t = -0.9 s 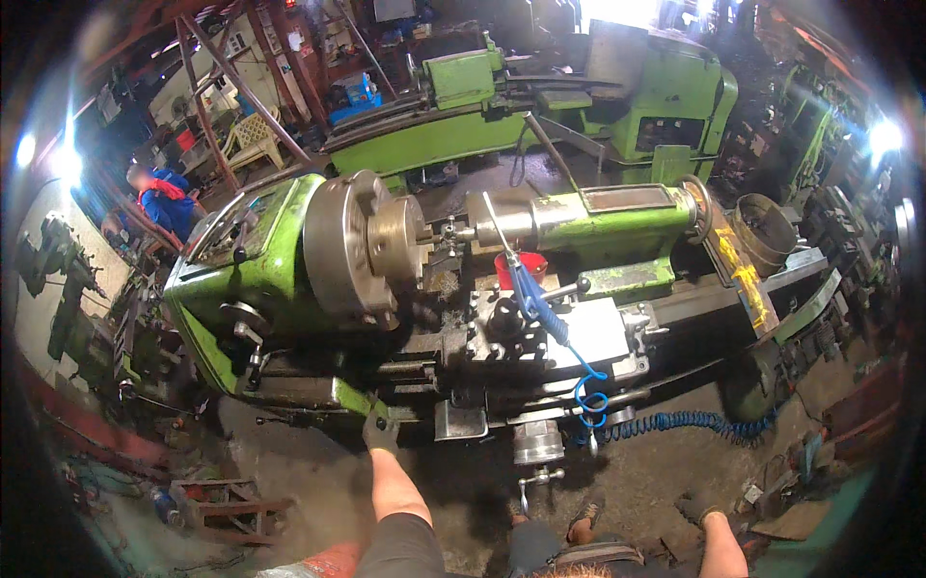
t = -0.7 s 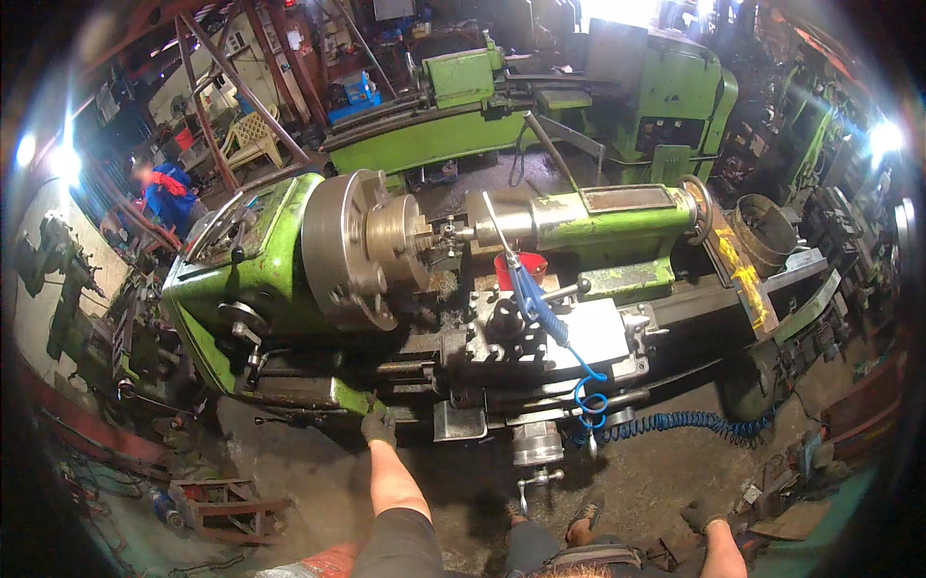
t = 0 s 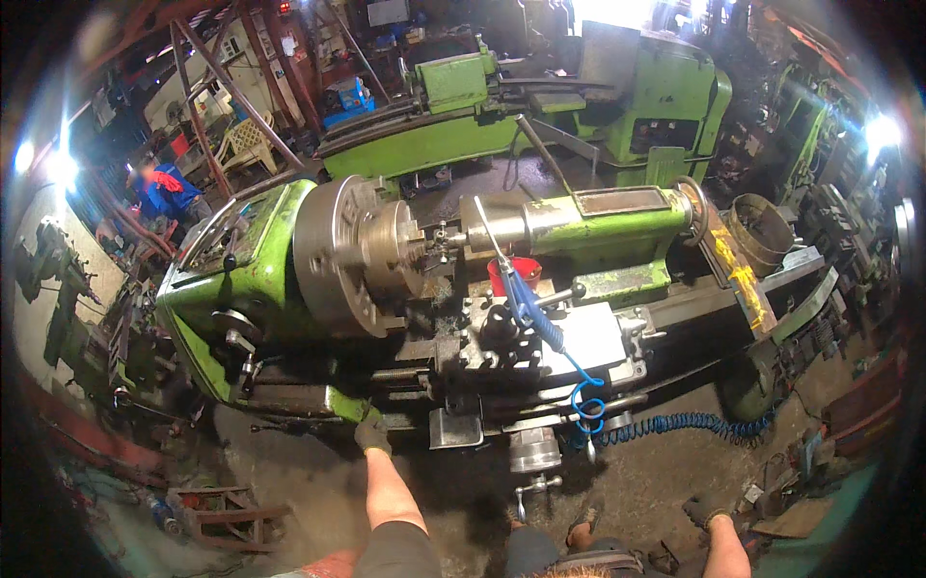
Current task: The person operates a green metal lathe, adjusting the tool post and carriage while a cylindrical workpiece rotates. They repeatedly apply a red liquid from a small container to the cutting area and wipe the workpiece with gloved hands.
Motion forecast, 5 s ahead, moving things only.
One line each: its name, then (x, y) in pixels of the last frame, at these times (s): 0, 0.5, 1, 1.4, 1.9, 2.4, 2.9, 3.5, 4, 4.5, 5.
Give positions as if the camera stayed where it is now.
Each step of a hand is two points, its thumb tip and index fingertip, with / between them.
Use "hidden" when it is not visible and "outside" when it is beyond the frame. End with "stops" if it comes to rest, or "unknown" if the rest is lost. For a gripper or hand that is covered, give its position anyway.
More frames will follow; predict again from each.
small red-handled brush: hidden hidden hidden hidden hidden hidden (525, 267) (545, 263) (521, 285) (519, 288) (522, 280)
thin metal lathe lever with black knob: (366, 413) (376, 436) stops
left hand: (371, 414)/(370, 412) (408, 462)/(384, 451) (443, 517)/(431, 518) outside/(486, 575) outside/(523, 575) (444, 435)/(433, 426) (474, 280)/(464, 282) (493, 278)/(484, 282) (497, 280)/(487, 281) (499, 280)/(491, 279) (503, 282)/(498, 279)
right hand: (685, 507)/(689, 509) (697, 504)/(704, 505) (704, 368)/(702, 358) (593, 268)/(587, 263) (530, 271)/(529, 269) (532, 272)/(528, 268) (544, 267)/(537, 260) (564, 269)/(555, 263) (535, 294)/(532, 296) stops

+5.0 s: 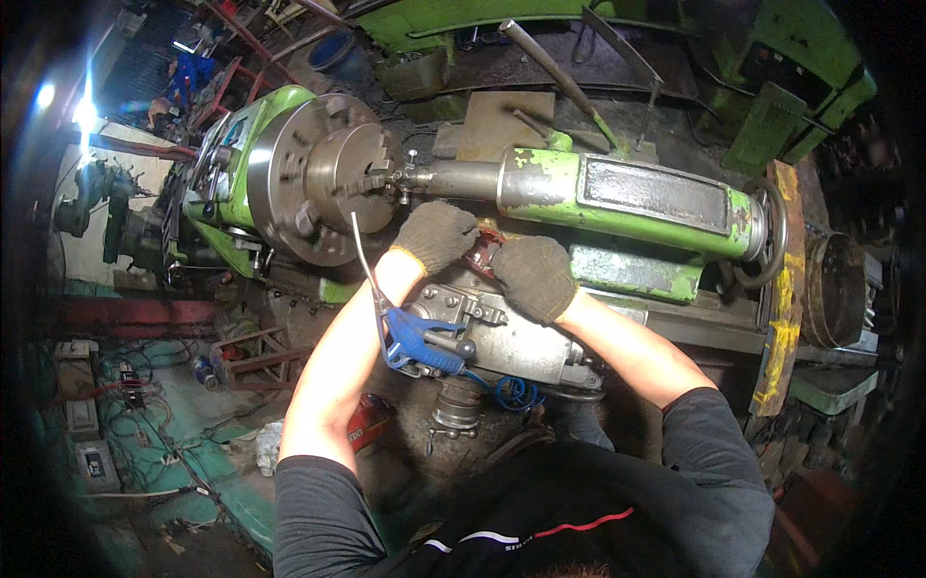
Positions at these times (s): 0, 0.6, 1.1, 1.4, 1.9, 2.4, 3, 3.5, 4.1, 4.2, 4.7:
small red-handled brush: (492, 243) (496, 237) (504, 244) (517, 265) (509, 248) (606, 199) (411, 137) (408, 139) (406, 147) (405, 148) hidden
left hand: (472, 236)/(474, 225) (478, 237)/(473, 231) (484, 232)/(477, 231) (489, 235)/(479, 234) (467, 223)/(463, 221) (404, 262)/(403, 255) (422, 290)/(413, 273) (427, 284)/(413, 270) (436, 285)/(418, 274) (436, 285)/(419, 274) (432, 280)/(427, 264)
right hand: (504, 271)/(505, 266) (511, 273)/(514, 269) (520, 269)/(523, 265) (518, 272)/(528, 269) (541, 242)/(540, 229) (624, 227)/(612, 204) (440, 152)/(432, 138) (439, 135)/(425, 125) (417, 142)/(426, 133) (417, 143)/(426, 135) (426, 143)/(426, 134)

